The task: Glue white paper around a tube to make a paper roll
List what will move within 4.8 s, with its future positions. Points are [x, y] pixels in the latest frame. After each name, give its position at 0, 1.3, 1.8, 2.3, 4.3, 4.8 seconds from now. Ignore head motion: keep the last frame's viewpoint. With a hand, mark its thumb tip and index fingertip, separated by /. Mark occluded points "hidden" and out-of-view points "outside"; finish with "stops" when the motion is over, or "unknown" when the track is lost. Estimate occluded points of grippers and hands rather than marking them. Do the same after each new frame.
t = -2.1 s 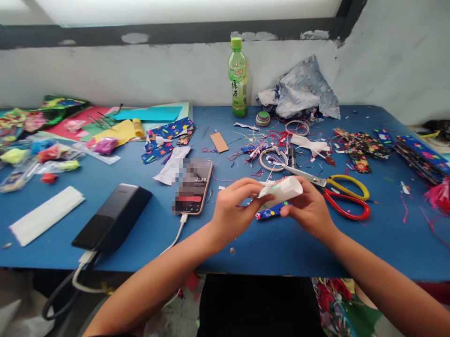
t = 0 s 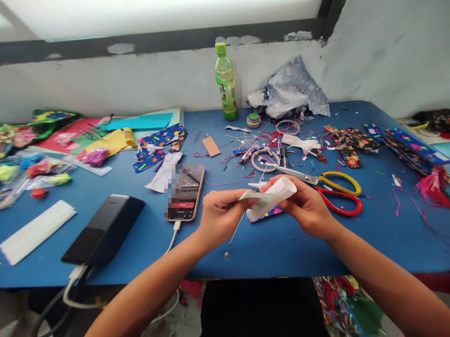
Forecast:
white paper roll with green mark: [273, 198] [286, 187] [275, 190] [267, 205] stops
small white paper piece: [252, 198] [242, 191] [237, 180] [264, 189] [215, 189] [207, 193]
left hand: [257, 197]/[262, 200] [243, 184]/[243, 187] [229, 174]/[254, 170] [261, 193]/[270, 180] [236, 239]/[246, 228] [223, 233]/[224, 232]
right hand: [276, 202]/[270, 184] [290, 194]/[286, 175] [280, 185]/[275, 172] [274, 191]/[265, 180] [214, 197]/[212, 189] [203, 207]/[200, 197]

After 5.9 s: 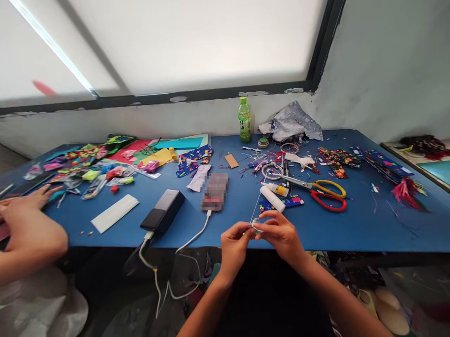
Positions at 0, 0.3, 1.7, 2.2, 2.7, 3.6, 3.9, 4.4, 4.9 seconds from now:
small white paper piece: [256, 227] [283, 265] hidden hidden hidden hidden hidden hidden hidden
left hand: [256, 228]/[256, 230] [286, 258]/[291, 271] [361, 318]/[373, 320] outside [270, 202]/[279, 197] [274, 198]/[272, 199] [271, 196]/[275, 198] [271, 200]/[275, 203] [269, 201]/[277, 203]
right hand: [259, 234]/[251, 226] [289, 271]/[280, 252] [374, 312]/[375, 313] unknown

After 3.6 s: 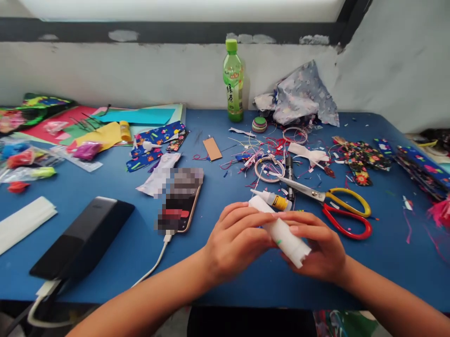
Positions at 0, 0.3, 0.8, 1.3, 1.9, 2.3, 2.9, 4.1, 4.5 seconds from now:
white paper roll with green mark: [280, 231] [281, 233] [280, 239] [282, 242] [288, 251] [289, 252] [287, 251] [288, 245] [285, 244]
left hand: [275, 240]/[270, 240] [271, 236]/[276, 238] [269, 247]/[277, 249] [266, 250]/[279, 250] [266, 260]/[279, 257] [267, 262]/[279, 261] [271, 260]/[277, 258] [274, 249]/[277, 251] [272, 241]/[275, 245]
right hand: [280, 256]/[289, 232] [282, 257]/[291, 232] [296, 264]/[288, 248] [296, 262]/[286, 251] [292, 275]/[293, 263] [292, 276]/[294, 265] [284, 273]/[292, 254] [285, 268]/[292, 250] [281, 265]/[287, 246]

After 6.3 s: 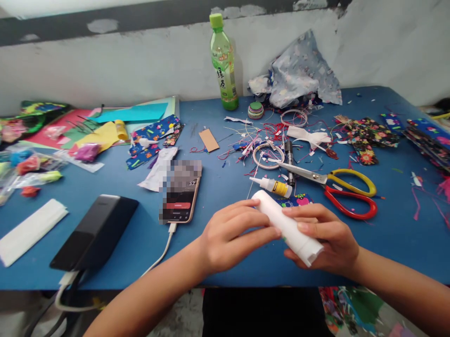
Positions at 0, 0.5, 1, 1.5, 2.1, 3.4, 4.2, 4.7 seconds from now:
white paper roll with green mark: [288, 227] [287, 234] [286, 227] [287, 232] [285, 218] [288, 211] [291, 196] [294, 194]
left hand: [268, 237]/[278, 234] [271, 244]/[275, 240] [272, 236]/[276, 233] [270, 243]/[277, 239] [276, 227]/[276, 224] [274, 228]/[276, 230] [261, 220]/[251, 232] [273, 222]/[264, 226]
right hand: [284, 253]/[295, 230] [286, 255]/[298, 234] [284, 251]/[298, 233] [286, 259]/[299, 234] [282, 241]/[294, 218] [292, 226]/[301, 211] [305, 190]/[299, 189] [308, 185]/[298, 184]

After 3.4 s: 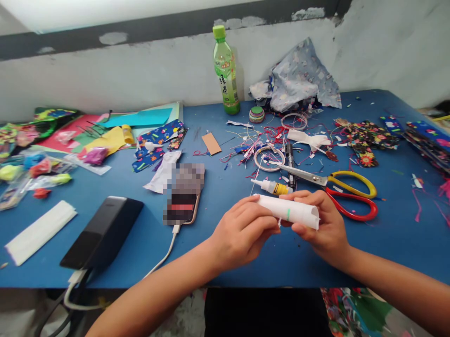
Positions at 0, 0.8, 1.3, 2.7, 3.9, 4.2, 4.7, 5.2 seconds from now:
white paper roll with green mark: [288, 212] [291, 198] [294, 195] [294, 205] [292, 199] [297, 205] [296, 191] [295, 200]
left hand: [275, 228]/[277, 230] [262, 220]/[252, 232] [274, 222]/[265, 226] unknown
right hand: [292, 226]/[300, 211] [304, 192]/[299, 191] [307, 187]/[298, 186] [319, 214]/[308, 192] [297, 188]/[291, 159] [302, 193]/[279, 184] [309, 196]/[309, 159] [292, 211]/[309, 176]

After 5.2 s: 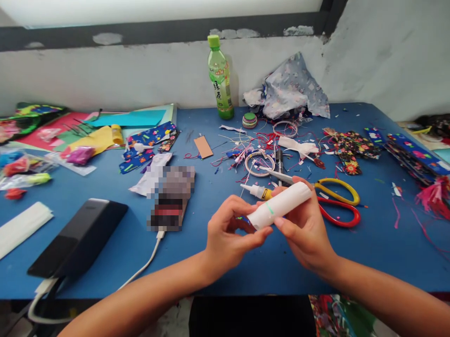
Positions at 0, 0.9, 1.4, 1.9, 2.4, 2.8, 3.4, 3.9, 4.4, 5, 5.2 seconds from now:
left hand: [273, 230]/[258, 216] [272, 233]/[258, 219] [271, 232]/[261, 220] [274, 236]/[259, 222] [275, 237]/[260, 224] [275, 237]/[259, 224] [273, 236]/[260, 224] [275, 236]/[259, 223] [274, 233]/[261, 219] [277, 239]/[262, 227] [277, 238]/[263, 227]
right hand: [274, 216]/[294, 182] [273, 221]/[296, 183] [271, 224]/[297, 187] [275, 225]/[301, 187] [275, 223]/[300, 187] [273, 224]/[299, 188] [272, 223]/[297, 188] [271, 225]/[296, 185] [278, 220]/[305, 175] [273, 224]/[299, 186] [273, 223]/[299, 186]

